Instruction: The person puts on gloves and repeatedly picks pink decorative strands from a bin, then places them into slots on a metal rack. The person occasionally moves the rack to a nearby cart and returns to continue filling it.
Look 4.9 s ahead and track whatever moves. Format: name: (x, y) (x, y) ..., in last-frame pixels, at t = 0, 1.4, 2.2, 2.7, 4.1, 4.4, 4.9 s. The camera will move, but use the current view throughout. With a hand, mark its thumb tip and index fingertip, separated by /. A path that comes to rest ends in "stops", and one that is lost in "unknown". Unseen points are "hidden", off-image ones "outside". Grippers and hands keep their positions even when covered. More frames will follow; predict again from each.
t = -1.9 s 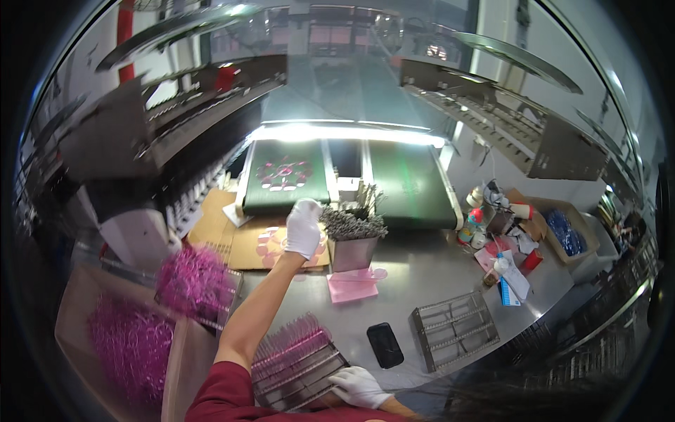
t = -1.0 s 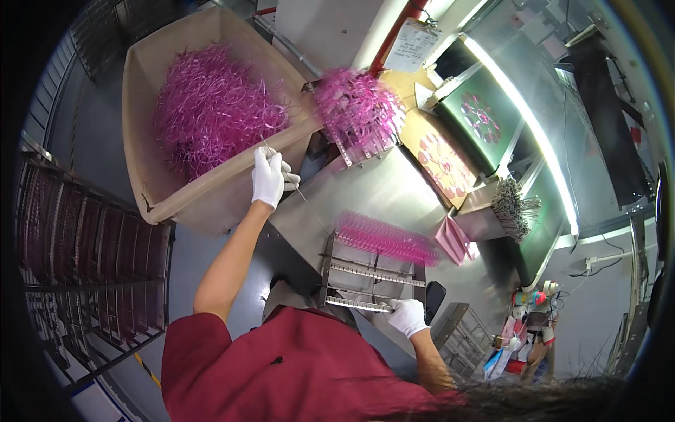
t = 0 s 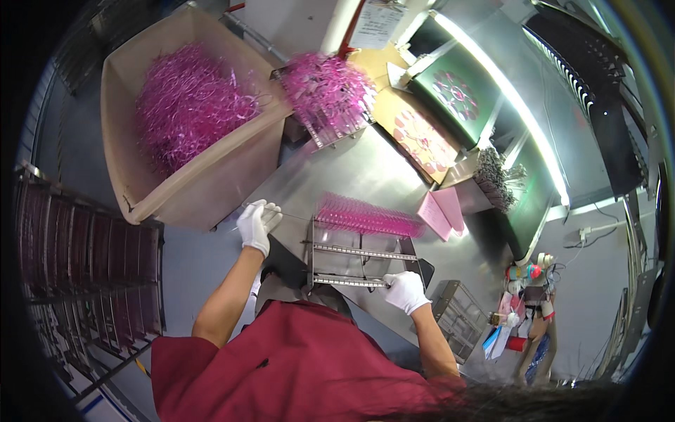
slotted metal rack with pink lenses: (365, 249) (356, 243) (353, 244) (352, 244) (353, 238) (351, 232) (353, 233)
thin metal rod: (287, 215) (298, 203) (312, 220) (336, 219) hidden hidden hidden
pink plastic lens sprue wheel: (424, 141) (424, 141) (424, 141) (424, 141) (379, 96) (333, 81) (337, 130)
left hand: (262, 204)/(264, 201) (250, 182)/(252, 184) (284, 191)/(282, 200) (303, 200)/(304, 207) (317, 206)/(313, 202) (317, 209)/(312, 205) (315, 185)/(299, 159)
right hand: (379, 287)/(389, 287) (368, 285)/(375, 285) (377, 217)/(378, 195) (395, 224)/(401, 204) (382, 99)/(382, 93) (345, 84)/(349, 79) (356, 125)/(351, 114)

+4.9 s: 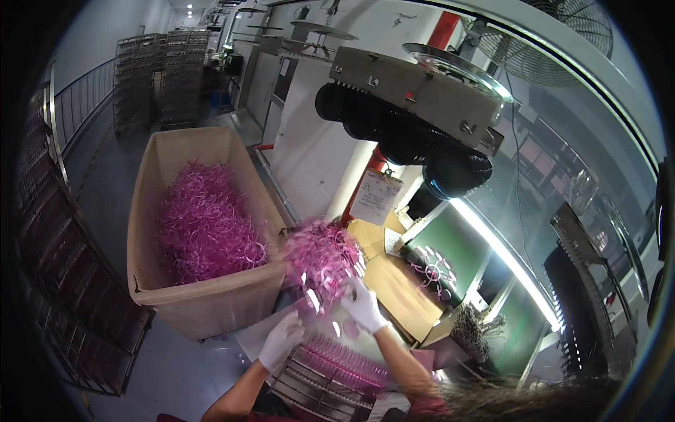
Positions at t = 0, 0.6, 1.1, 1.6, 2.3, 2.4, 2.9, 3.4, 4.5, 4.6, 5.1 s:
pink plastic lens sprue wheel: (329, 295) (271, 334) (238, 369) outside outside outside outside (273, 415) (249, 406) (252, 398) hidden
stack of pink lenses: hidden hidden hidden outside outside outside outside outside (313, 413) (318, 413) (323, 402)
left hand: (303, 337)/(294, 313) (278, 335)/(272, 308) (239, 378)/(221, 341) outside outside outside outside outside outside (291, 411)/outside outside/(341, 377)
right hand: (346, 294)/(342, 284) (335, 382)/(335, 368) outside/(283, 386) outside outside outside outside outside/(392, 419) (326, 413)/(293, 401) (312, 421)/(296, 403) (292, 414)/(298, 391)

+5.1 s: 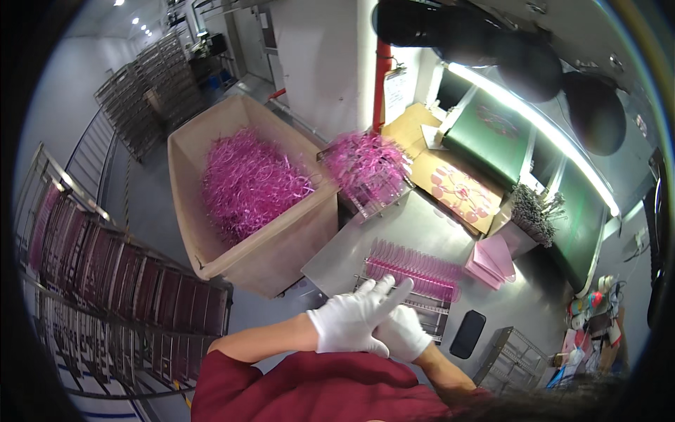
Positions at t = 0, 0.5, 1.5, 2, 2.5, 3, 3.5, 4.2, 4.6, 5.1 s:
stack of pink lenses: (390, 309) (396, 302) (397, 299) (376, 319) (345, 321) (346, 320) (347, 321) (350, 318) (351, 322) (364, 316)
left hand: (384, 345)/(403, 277) (404, 317)/(411, 292) (395, 330)/(408, 300) (374, 331)/(390, 318) (339, 309)/(344, 312) (338, 311)/(347, 311) (340, 312)/(347, 312) (340, 312)/(349, 313) (340, 310)/(345, 311) (330, 304)/(319, 289)
right hand: (366, 333)/(368, 306) (403, 325)/(419, 284) (373, 338)/(387, 302) (367, 350)/(377, 321) (346, 329)/(350, 311) (339, 327)/(343, 307) (344, 329)/(350, 310) (345, 323)/(354, 307) (353, 338)/(357, 312) (382, 340)/(395, 313)

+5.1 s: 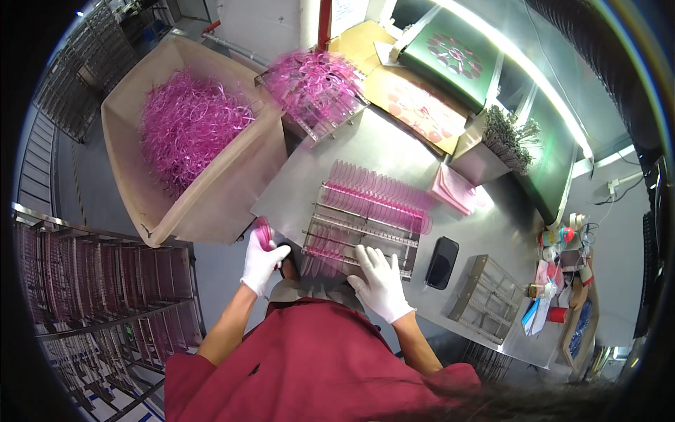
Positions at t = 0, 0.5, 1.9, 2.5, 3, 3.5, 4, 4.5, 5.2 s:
pink plastic lens sprue wheel: (422, 112) (422, 112) (422, 112) (418, 109) (414, 135) (317, 188) (234, 243) (309, 183) (406, 249)
left hand: (288, 247)/(272, 232) (358, 277)/(335, 224) (354, 283)/(372, 257) (357, 285)/(367, 253) (363, 206)/(360, 190) (301, 198)/(313, 161) (227, 239)/(225, 215) (332, 187)/(302, 144) (428, 275)/(420, 241)
right hand: (351, 280)/(360, 248) (371, 288)/(374, 255) (378, 285)/(379, 261) (432, 146)/(434, 130) (418, 145)/(429, 134) (389, 135)/(385, 128) (338, 78)/(333, 68) (365, 167)/(351, 146) (471, 286)/(426, 261)

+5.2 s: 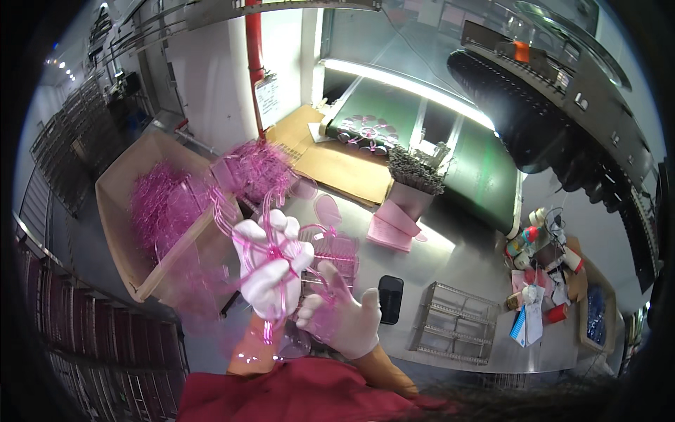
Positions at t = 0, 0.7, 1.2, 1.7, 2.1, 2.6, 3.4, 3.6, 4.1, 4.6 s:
pink plastic lens sprue wheel: (274, 253) (235, 288) (199, 311) (161, 311) (193, 323) (188, 264) (139, 173) hidden hidden hidden
stack of pink lenses: hidden (322, 342) (307, 356) (236, 364) (250, 342) (330, 311) (274, 305) (271, 311) (276, 294) (308, 294)
left hand: (287, 267)/(257, 232) (233, 300)/(229, 273) (232, 317)/(239, 329) (200, 362)/(225, 364) (235, 347)/(259, 339) (236, 263)/(227, 255) (153, 198)/(109, 176) (259, 321)/(252, 255) (287, 318)/(296, 292) (310, 328)/(324, 292)
right hand: (356, 286)/(317, 274) (303, 337)/(298, 320) (306, 343)/(295, 337) (234, 400)/(210, 353) (255, 334)/(247, 309) (296, 330)/(286, 301) (258, 318)/(262, 288) (261, 324)/(265, 302) (291, 302)/(280, 273) (291, 334)/(293, 303)

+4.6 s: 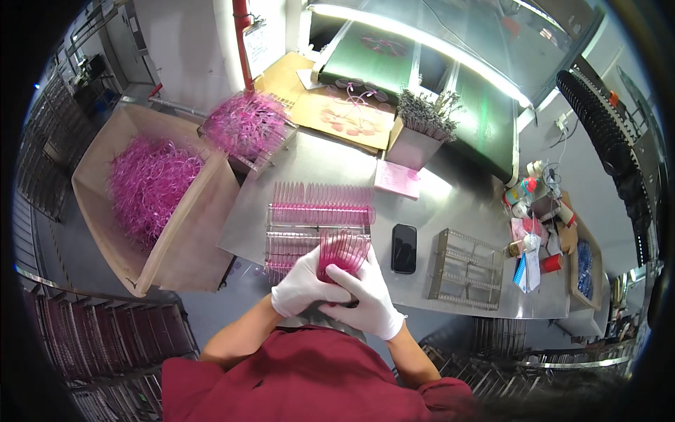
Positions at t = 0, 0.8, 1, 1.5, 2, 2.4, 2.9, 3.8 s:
stack of pink lenses: (342, 256) (327, 266) (326, 267) (338, 269) (358, 268) (359, 264) (351, 268) (327, 266)
left hand: (349, 295)/(356, 252) (252, 274)/(249, 273) (259, 266)/(260, 267) (249, 262)/(245, 265) (373, 299)/(344, 237) (338, 283)/(343, 249) (328, 280)/(329, 250) (304, 248)/(310, 219)
right hand: (326, 304)/(330, 270) (322, 281)/(321, 261) (322, 289)/(320, 270) (349, 284)/(349, 253) (344, 312)/(350, 267) (360, 275)/(359, 253) (361, 288)/(357, 259) (337, 268)/(335, 246)

